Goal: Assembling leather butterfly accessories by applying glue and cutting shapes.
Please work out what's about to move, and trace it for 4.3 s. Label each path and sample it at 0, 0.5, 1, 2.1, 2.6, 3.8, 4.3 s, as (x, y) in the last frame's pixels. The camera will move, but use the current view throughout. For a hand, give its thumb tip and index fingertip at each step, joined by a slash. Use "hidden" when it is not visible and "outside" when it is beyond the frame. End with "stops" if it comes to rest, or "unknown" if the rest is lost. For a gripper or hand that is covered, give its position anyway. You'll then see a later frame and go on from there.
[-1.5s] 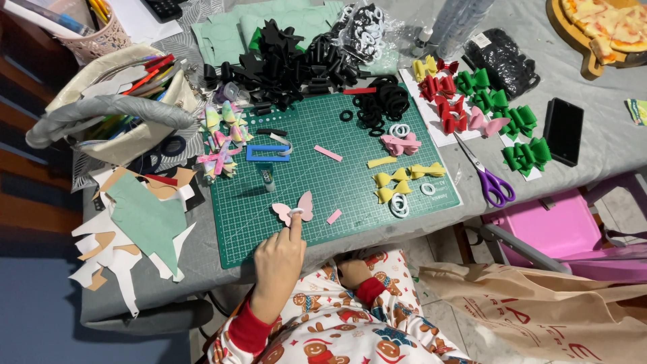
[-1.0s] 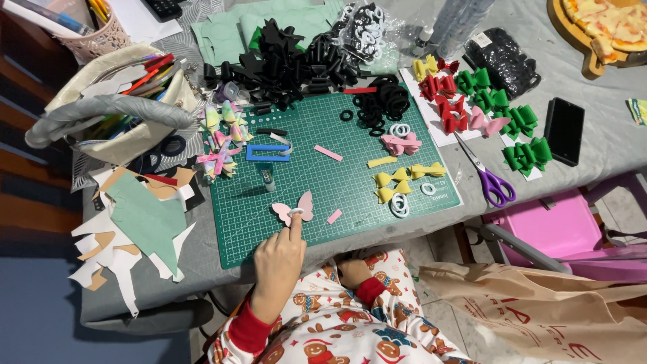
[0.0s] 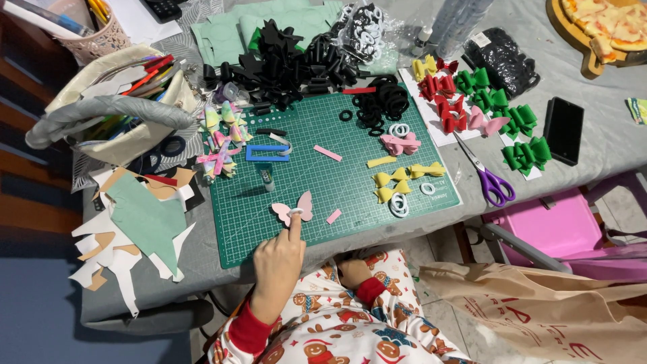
long pink leather strip: (328, 153) (328, 153) (328, 153) (328, 153) (320, 170) (316, 196) (315, 197)
right hand: (335, 275)/(341, 271) (349, 294)/(349, 282) (320, 273)/(323, 220) (336, 235)/(325, 219) (325, 170)/(327, 165) (319, 204)/(320, 195) (319, 204)/(321, 195)

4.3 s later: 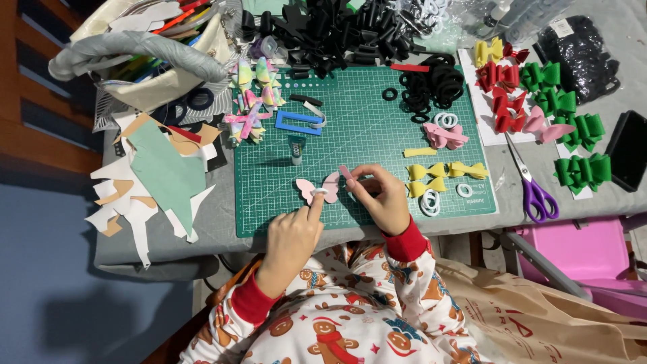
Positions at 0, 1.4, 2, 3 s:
long pink leather strip: (348, 175) (348, 174) (341, 187) (325, 189)
right hand: (351, 184)/(354, 175) (351, 180)/(354, 171) (347, 190)/(348, 183) (332, 198)/(331, 192)

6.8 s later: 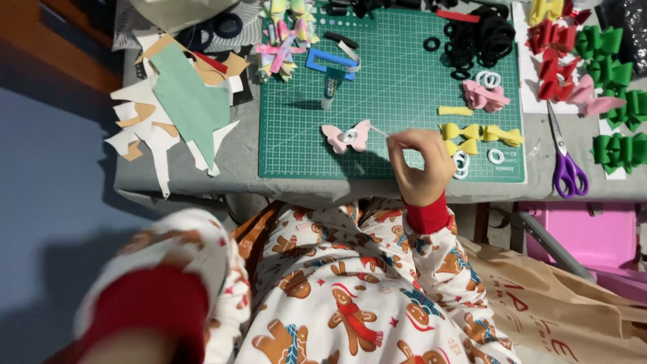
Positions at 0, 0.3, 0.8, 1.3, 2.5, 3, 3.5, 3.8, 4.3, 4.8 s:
long pink leather strip: (381, 132) (372, 152) (298, 110) hidden (379, 158) (382, 161) (381, 161) (380, 161) (380, 161) (331, 146)
teal glue tube: (331, 87) (331, 87) (331, 87) (336, 90) (445, 145) (446, 151) (444, 150) (444, 151) (445, 149) (397, 104)
left hand: (83, 140)/(104, 129) (346, 158)/(355, 154) (298, 115)/(290, 103) (336, 106)/(325, 96) (371, 147)/(375, 141) (378, 151)/(379, 144) (377, 152)/(381, 142) (377, 153)/(379, 143) (375, 153)/(377, 144) (326, 139)/(327, 129)
right hand: (392, 140)/(399, 138) (379, 160)/(384, 161) (365, 117)/(373, 98) (342, 83)/(346, 74) (463, 151)/(462, 144) (457, 161)/(463, 150) (455, 159)/(461, 148) (455, 159)/(462, 148) (457, 156)/(462, 147) (405, 106)/(405, 105)

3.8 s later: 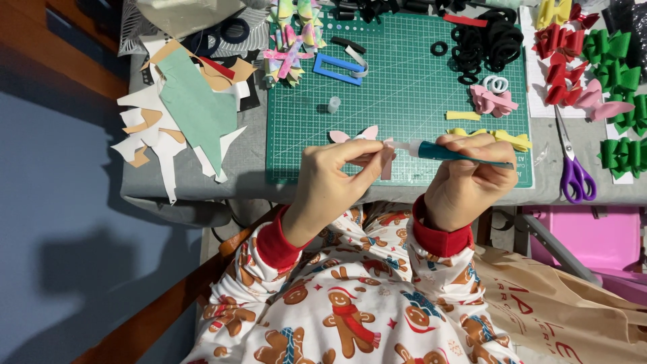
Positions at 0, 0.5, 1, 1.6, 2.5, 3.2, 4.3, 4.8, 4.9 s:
pink leather butterfly with white hair tie: (355, 135) (355, 135) (355, 135) (355, 135) (355, 135) (367, 148) (388, 153) (395, 151) (397, 151)
long pink leather strip: (387, 162) (387, 162) (337, 145) (321, 145) (374, 170) (389, 131) (408, 114) (412, 165) (408, 171)
teal glue tube: (454, 154) (455, 152) (406, 104) (343, 89) stops
left hand: (384, 153)/(387, 144) (382, 154)/(385, 144) (332, 138)/(333, 127) (316, 139)/(314, 131) (371, 169)/(376, 163) (357, 167)/(347, 130) (368, 161)/(377, 156) (375, 163)/(385, 156) (375, 163)/(385, 156)
right hand: (464, 162)/(471, 151) (466, 159)/(471, 150) (413, 106)/(413, 105) (348, 92)/(356, 90) (380, 171)/(372, 170) (382, 153)/(388, 132) (405, 138)/(412, 119) (425, 169)/(429, 161) (414, 174)/(423, 165)

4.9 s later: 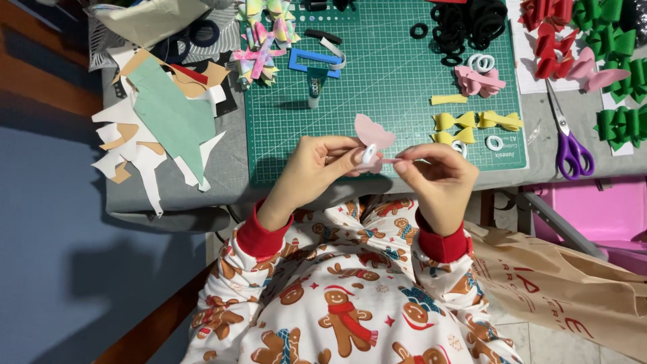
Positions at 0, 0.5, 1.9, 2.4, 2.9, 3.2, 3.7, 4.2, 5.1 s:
pink leather butterfly with white hair tie: (371, 147) (373, 148) (382, 151) (381, 146) (382, 149) (382, 150) (383, 152) (386, 144) (395, 154)
long pink leather strip: (394, 161) (403, 160) (406, 164) (405, 160) (404, 158) (402, 156) (401, 160) (398, 147) (403, 155)
left hand: (359, 155)/(370, 147) (365, 157)/(374, 150) (369, 159)/(373, 145) (370, 156)/(373, 143) (370, 157)/(374, 142) (373, 158)/(377, 145) (372, 157)/(376, 143) (372, 145)/(377, 133) (371, 155)/(376, 140)
right hand: (400, 164)/(410, 154) (389, 160)/(400, 150) (386, 162)/(399, 153) (386, 159)/(397, 151) (387, 160)/(403, 150) (390, 158)/(405, 149) (398, 162)/(421, 139) (432, 149)/(430, 151) (387, 156)/(391, 146)

